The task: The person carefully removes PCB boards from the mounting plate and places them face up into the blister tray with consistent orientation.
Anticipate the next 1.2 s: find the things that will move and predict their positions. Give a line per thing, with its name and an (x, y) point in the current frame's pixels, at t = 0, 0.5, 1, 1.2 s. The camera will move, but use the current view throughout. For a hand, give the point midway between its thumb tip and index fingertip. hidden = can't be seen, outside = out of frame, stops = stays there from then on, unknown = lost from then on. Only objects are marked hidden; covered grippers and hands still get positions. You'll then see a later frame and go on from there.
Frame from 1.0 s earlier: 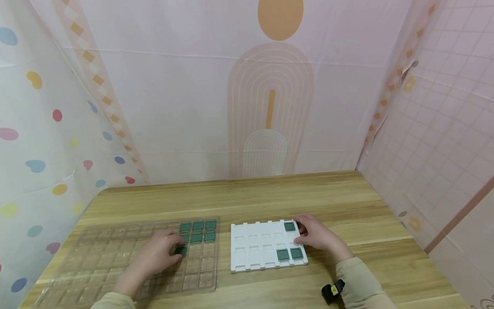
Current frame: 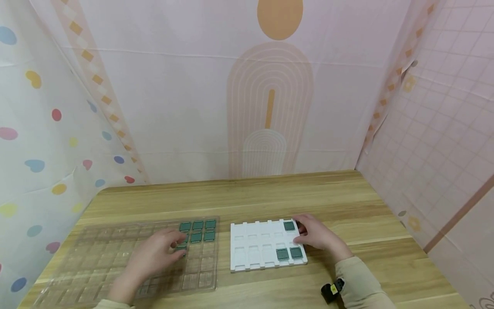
left hand: (177, 245) (191, 239) (211, 237) (219, 237)

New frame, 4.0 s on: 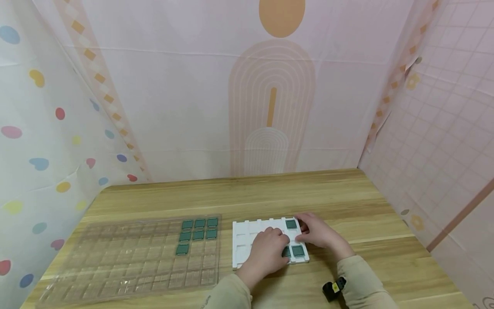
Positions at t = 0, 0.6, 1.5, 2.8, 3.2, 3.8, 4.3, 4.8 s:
small green square PCB: (284, 251) (284, 251) (285, 252) (285, 250) (287, 247) (280, 238) (272, 237) (251, 233)
left hand: (276, 251) (273, 252) (271, 253) (273, 249) (277, 246) (270, 238) (263, 237) (242, 232)

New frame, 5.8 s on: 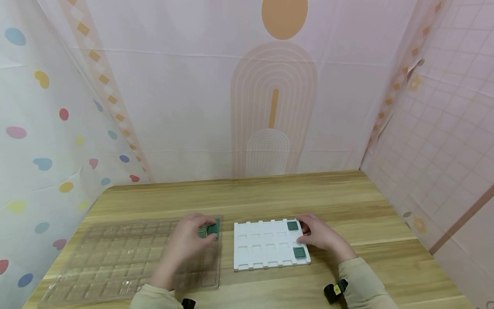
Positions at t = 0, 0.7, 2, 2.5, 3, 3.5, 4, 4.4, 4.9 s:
small green square PCB: (212, 229) (199, 234) (197, 245) (197, 246) (198, 247) (198, 248) hidden hidden hidden
left hand: (205, 228) (191, 233) (191, 246) (191, 246) (191, 247) (192, 246) (196, 240) (201, 236) (215, 230)

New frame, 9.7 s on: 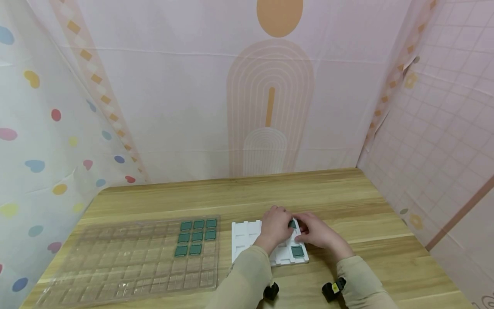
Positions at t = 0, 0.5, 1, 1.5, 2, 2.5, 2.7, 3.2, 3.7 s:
small green square PCB: (291, 224) (292, 224) (294, 223) (294, 224) (291, 227) (281, 229) (276, 230) (260, 234) (241, 238)
left hand: (278, 225) (280, 223) (282, 222) (284, 222) (281, 225) (272, 228) (267, 229) (251, 233) (232, 238)

